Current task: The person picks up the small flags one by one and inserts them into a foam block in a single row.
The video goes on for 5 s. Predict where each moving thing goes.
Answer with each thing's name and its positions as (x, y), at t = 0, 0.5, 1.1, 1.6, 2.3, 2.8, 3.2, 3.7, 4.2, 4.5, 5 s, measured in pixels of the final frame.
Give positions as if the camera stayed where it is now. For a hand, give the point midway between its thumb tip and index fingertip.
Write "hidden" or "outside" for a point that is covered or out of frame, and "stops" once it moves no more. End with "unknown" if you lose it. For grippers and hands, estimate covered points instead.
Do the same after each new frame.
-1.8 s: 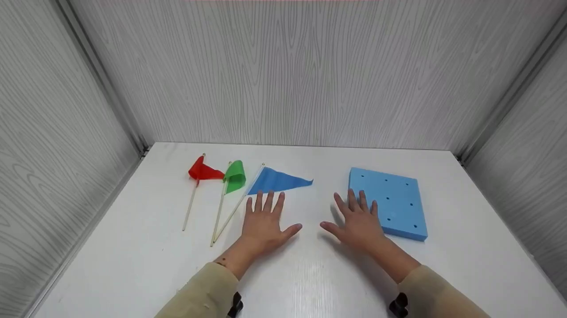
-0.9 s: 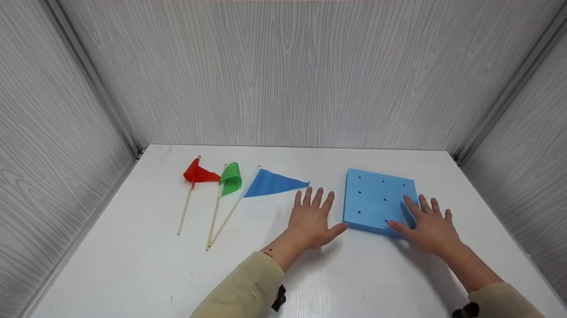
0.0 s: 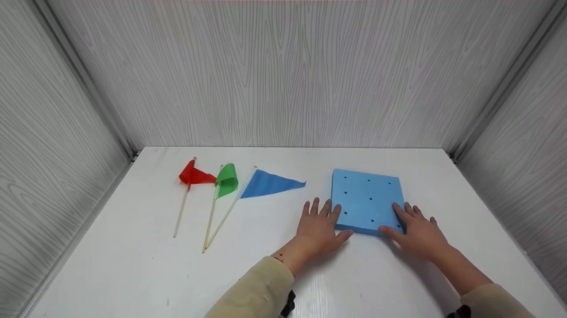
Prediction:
blue foam block with holes: (369, 202) (356, 202) (340, 204) (321, 204) (307, 205) stops
right hand: (383, 212) (371, 211) (355, 212) (336, 211) (324, 211) (329, 209) stops

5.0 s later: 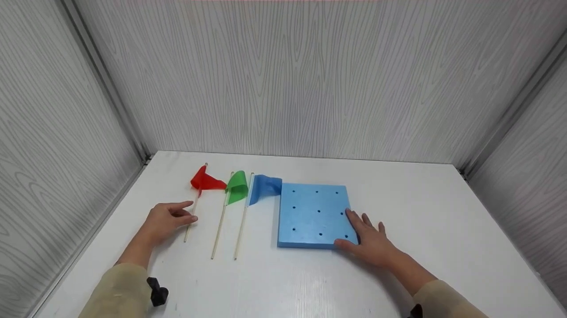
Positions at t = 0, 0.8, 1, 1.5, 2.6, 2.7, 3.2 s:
small red flag: (202, 182) (200, 182) (201, 182) (202, 181) (204, 179) (204, 178) (234, 149)
left hand: (192, 206) (197, 210) (196, 211) (194, 209) (188, 203) (190, 201) (208, 181)

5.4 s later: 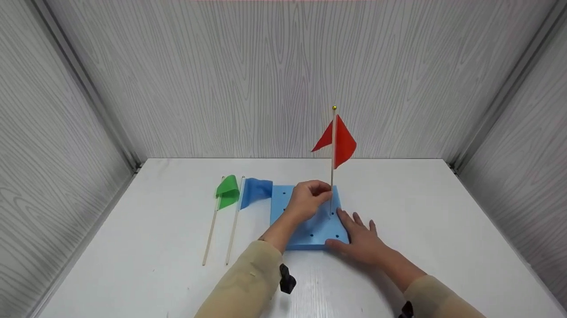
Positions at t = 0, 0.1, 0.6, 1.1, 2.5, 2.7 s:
small red flag: (338, 147) (339, 148) (347, 152) (350, 156) stops

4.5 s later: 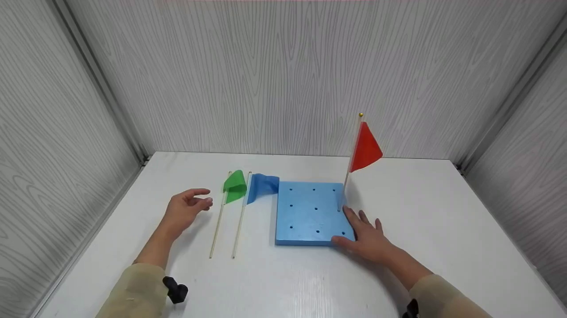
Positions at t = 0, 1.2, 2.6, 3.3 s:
small green flag: (232, 189) (232, 189) (243, 190) (250, 164)
left hand: (208, 194) (223, 218) (212, 209) (214, 191)

